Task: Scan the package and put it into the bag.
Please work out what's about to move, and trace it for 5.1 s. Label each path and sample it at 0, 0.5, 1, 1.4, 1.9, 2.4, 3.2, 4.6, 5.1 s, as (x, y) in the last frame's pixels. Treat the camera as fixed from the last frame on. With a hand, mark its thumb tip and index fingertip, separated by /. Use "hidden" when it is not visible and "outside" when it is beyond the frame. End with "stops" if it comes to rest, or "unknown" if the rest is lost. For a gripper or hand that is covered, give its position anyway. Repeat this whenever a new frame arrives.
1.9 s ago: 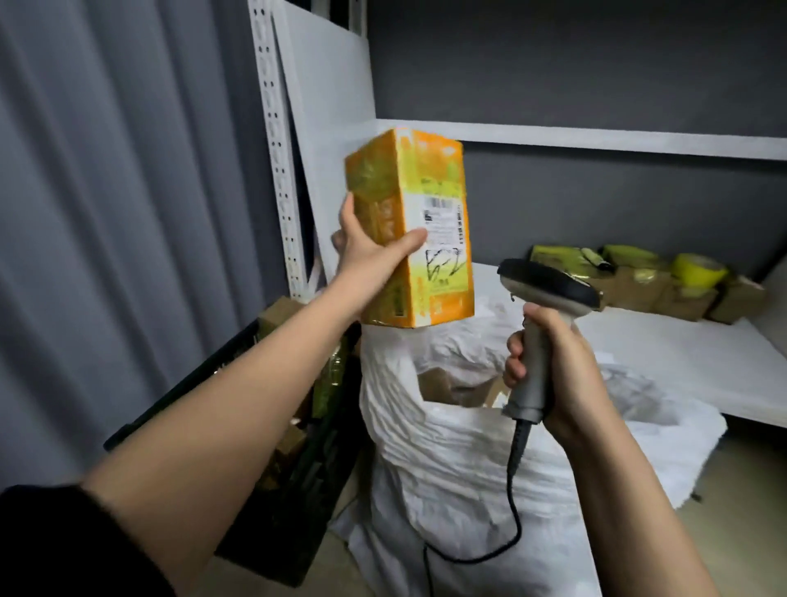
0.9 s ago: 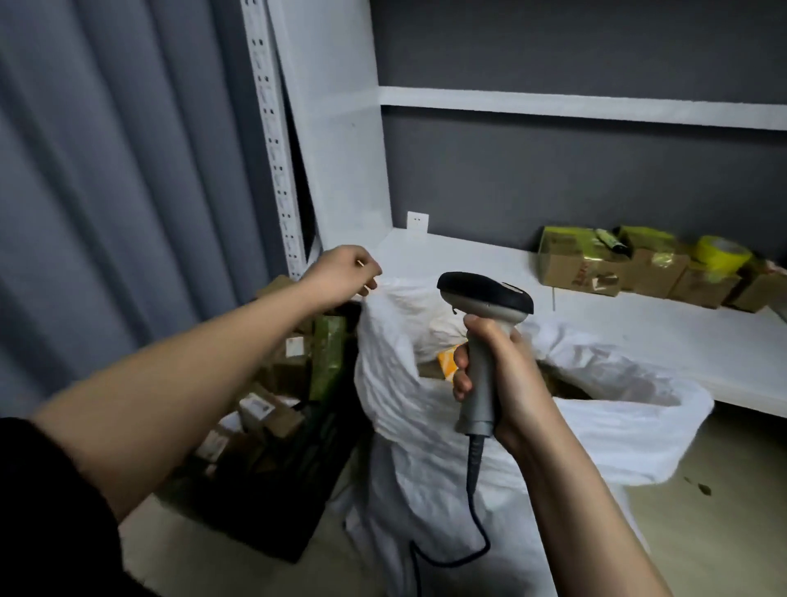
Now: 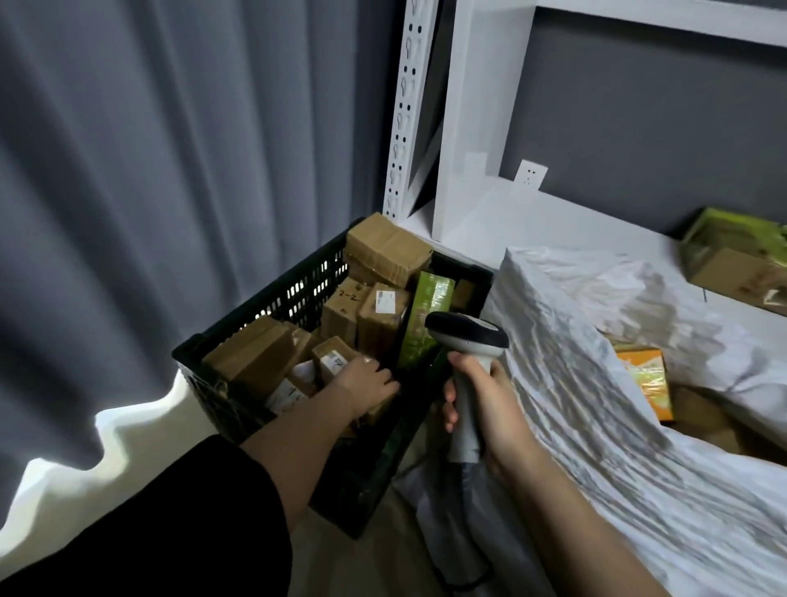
handheld barcode scanner: (467, 366) (525, 375) (610, 404) (572, 406) (565, 411) (721, 392) outside (363, 355) (446, 348)
flat printed cardboard box: (347, 370) (379, 322) (402, 259) (393, 264) (387, 262) (422, 248) (726, 410) hidden (725, 418)
brown box with large white and yellow label: (256, 353) (256, 353) (256, 353) (256, 353) (256, 353) (256, 353) hidden (266, 349) (322, 323)
left hand: (364, 392)/(394, 372) (352, 313)/(316, 305) (365, 323)/(331, 288) (367, 324)/(330, 284) (361, 321)/(327, 288) (392, 304)/(348, 276) (739, 358)/(675, 362) (283, 374)/(240, 331) (289, 294)/(295, 316)
right hand: (448, 352)/(455, 361) (485, 357)/(502, 372) (568, 407)/(569, 404) (532, 415)/(539, 411) (531, 427)/(542, 424) (660, 365)/(678, 371) outside (343, 348)/(358, 343) (417, 352)/(435, 342)

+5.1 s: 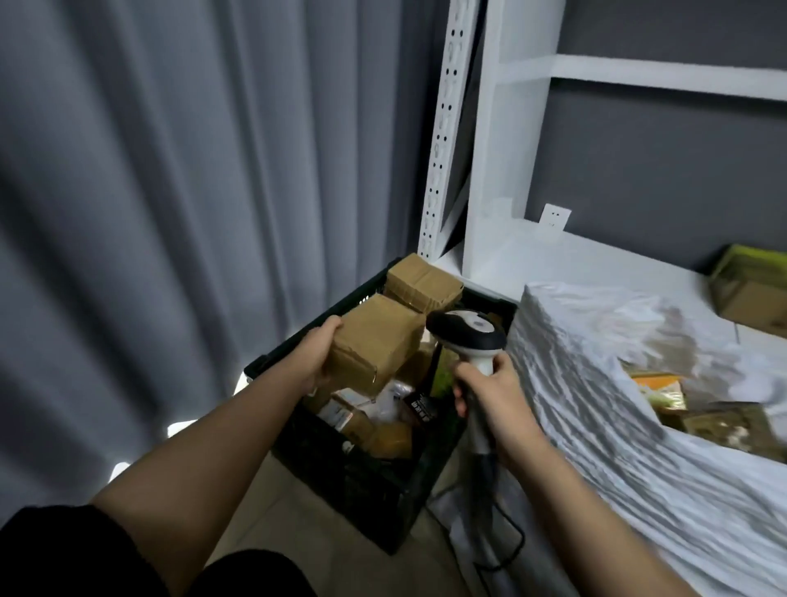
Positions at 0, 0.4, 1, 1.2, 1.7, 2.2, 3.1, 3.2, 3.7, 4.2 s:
handheld barcode scanner: (473, 361) (616, 384) (697, 383) (693, 384) (669, 384) (644, 388) (595, 416) (595, 418) (593, 421) (600, 422)
brown box with large white and yellow label: (373, 342) (445, 328) (569, 314) (596, 333) (586, 320) (500, 302) (465, 344) (465, 345) (443, 328) (445, 331)
left hand: (346, 319)/(349, 338) (398, 324)/(420, 350) (534, 375)/(553, 351) (550, 395)/(588, 390) (546, 353)/(505, 328) (488, 352)/(455, 320) (436, 325)/(406, 302) (438, 327)/(407, 303) (420, 317)/(384, 299) (422, 319)/(386, 302)
right hand: (450, 364)/(465, 357) (573, 377)/(592, 400) (654, 348)/(649, 338) (680, 339)/(634, 329) (639, 341)/(637, 336) (605, 372)/(605, 378) (560, 422)/(572, 441) (561, 427)/(567, 442) (557, 429)/(567, 449) (565, 428)/(580, 451)

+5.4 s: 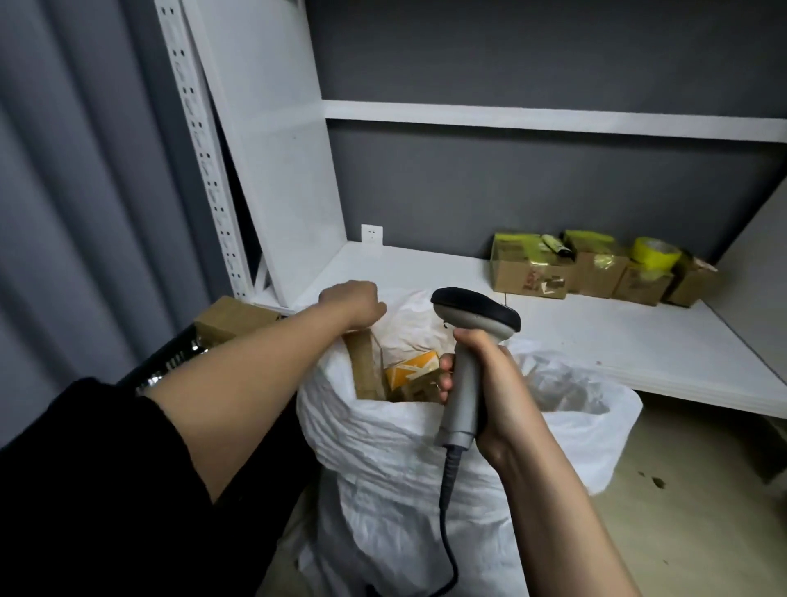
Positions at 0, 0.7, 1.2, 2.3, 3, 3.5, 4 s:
handheld barcode scanner: (470, 348) (206, 398) (209, 424) (276, 371) (266, 372) (214, 399) (216, 406)
small brown box with handwritten white label: (153, 501) (153, 501) (181, 502) (186, 381) (189, 351) (166, 363) (163, 367)
left hand: (382, 299)/(371, 298) (141, 478)/(121, 442) (175, 495)/(207, 479) (136, 384)/(162, 395) (190, 412)/(184, 379) (168, 408)/(140, 388) (167, 405)/(141, 393)
right hand: (449, 329)/(454, 332) (185, 388)/(201, 392) (191, 420)/(204, 421) (226, 376)/(254, 366) (222, 364)/(250, 350) (180, 409)/(207, 433) (185, 416)/(209, 434)

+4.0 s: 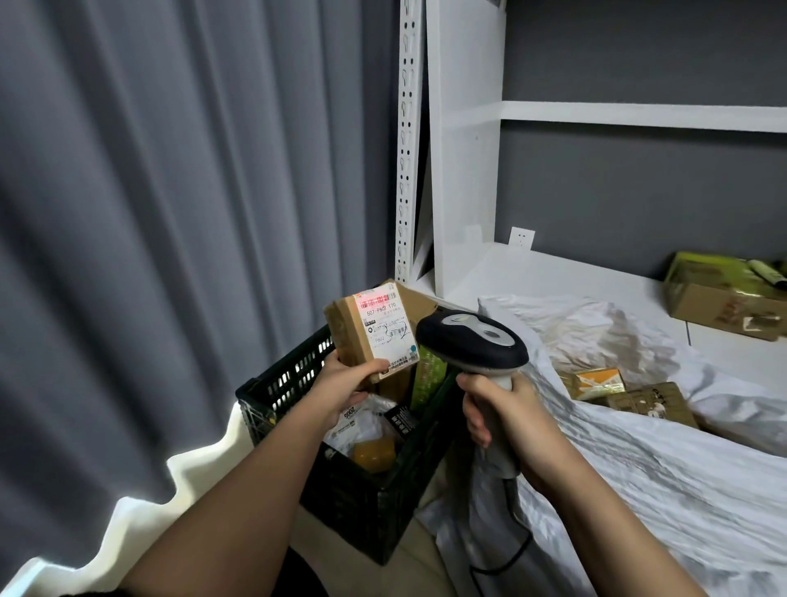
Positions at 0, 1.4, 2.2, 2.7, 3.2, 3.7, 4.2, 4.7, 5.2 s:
handheld barcode scanner: (480, 373) outside (530, 363) (426, 385) (427, 388) (473, 337) (520, 349) (531, 352) (536, 353)
small brown box with handwritten white label: (373, 331) (629, 299) (614, 353) stops
brown box with white label and blue dot: (374, 455) (374, 455) (374, 455) (374, 455) (375, 431) (391, 361) (441, 420) (450, 374) (424, 326)
left hand: (388, 364)/(363, 349) (623, 327)/(617, 270) (378, 329)/(373, 336) (366, 442)/(367, 423) (378, 443)/(367, 401) (372, 363)/(360, 361) (430, 370)/(431, 349) (439, 364)/(416, 331) (413, 344)/(384, 334)
right hand: (450, 375)/(474, 396) outside (515, 349)/(510, 355) (413, 377)/(422, 383) (414, 385)/(426, 384) (448, 338)/(454, 344) (478, 366)/(485, 352) (494, 343)/(495, 333) (510, 342)/(520, 339)

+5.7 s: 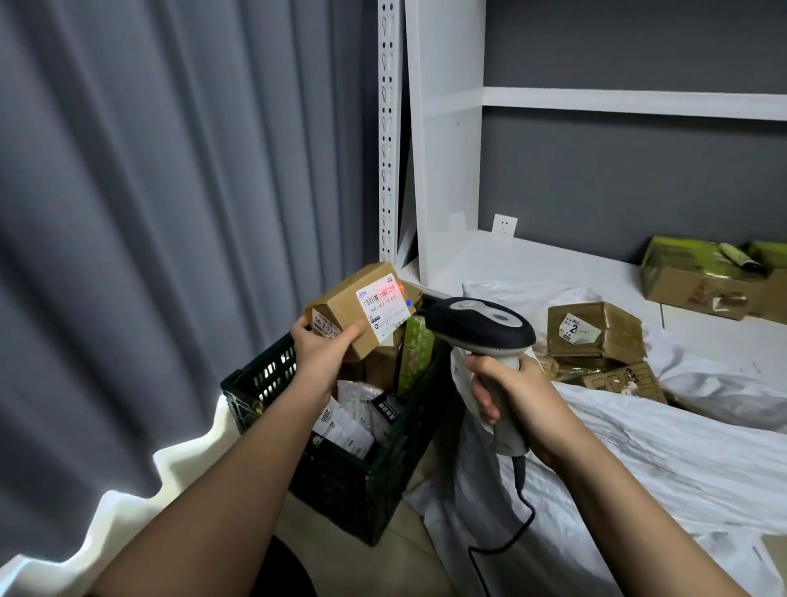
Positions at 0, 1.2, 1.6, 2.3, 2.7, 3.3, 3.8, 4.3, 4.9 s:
handheld barcode scanner: (488, 354) (733, 343) outside (557, 341) (431, 347) (438, 329) (450, 317) (484, 330) (492, 318)
brown box with white label and blue dot: (362, 311) (584, 274) (719, 377) (724, 403) stops
green wrapped package marked 5-2: (416, 353) (416, 353) (416, 353) (416, 353) (416, 353) (394, 341) (372, 328) (391, 311) (403, 382)
left hand: (365, 324)/(311, 315) (594, 282)/(512, 237) (755, 373)/(709, 315) (401, 306)/(397, 320) (366, 385)/(346, 367) (422, 324)/(414, 310) (356, 306)/(332, 306) (346, 325)/(349, 322) (371, 408)/(378, 383)
right hand: (464, 359)/(481, 379) (707, 323)/(707, 325) outside (535, 330)/(542, 332) (416, 343)/(425, 346) (419, 331)/(435, 326) (429, 322)/(441, 319) (451, 305)/(459, 313) (463, 313)/(475, 312)

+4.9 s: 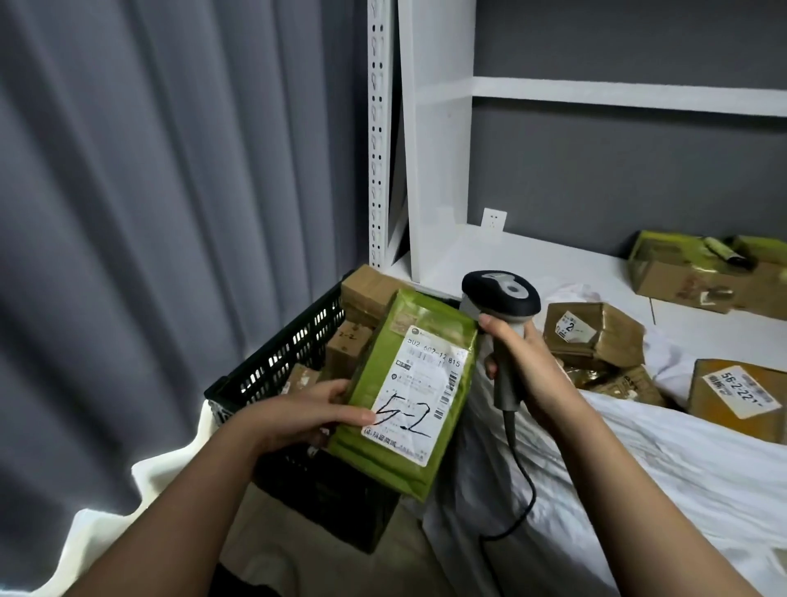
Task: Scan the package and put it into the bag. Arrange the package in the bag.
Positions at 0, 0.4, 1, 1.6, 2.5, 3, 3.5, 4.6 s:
handheld barcode scanner: (503, 322) (459, 358) (461, 361) (712, 339) outside outside outside outside
green wrapped package marked 5-2: (407, 391) (354, 323) (359, 324) (540, 232) (616, 356) (593, 360) stops
large white woven sack: (615, 462) (615, 462) (615, 462) (615, 462) (615, 462) (615, 462) (553, 494) (585, 445)
left hand: (378, 425)/(379, 393) (371, 364)/(348, 358) (374, 366)/(345, 355) (534, 283)/(491, 236) (641, 334)/(606, 313) (530, 288)/(499, 269) (515, 274)/(505, 282) (519, 254)/(465, 241)
right hand: (472, 317)/(484, 316) (431, 360)/(452, 379) (439, 367)/(458, 387) (688, 322)/(704, 324) outside outside outside outside

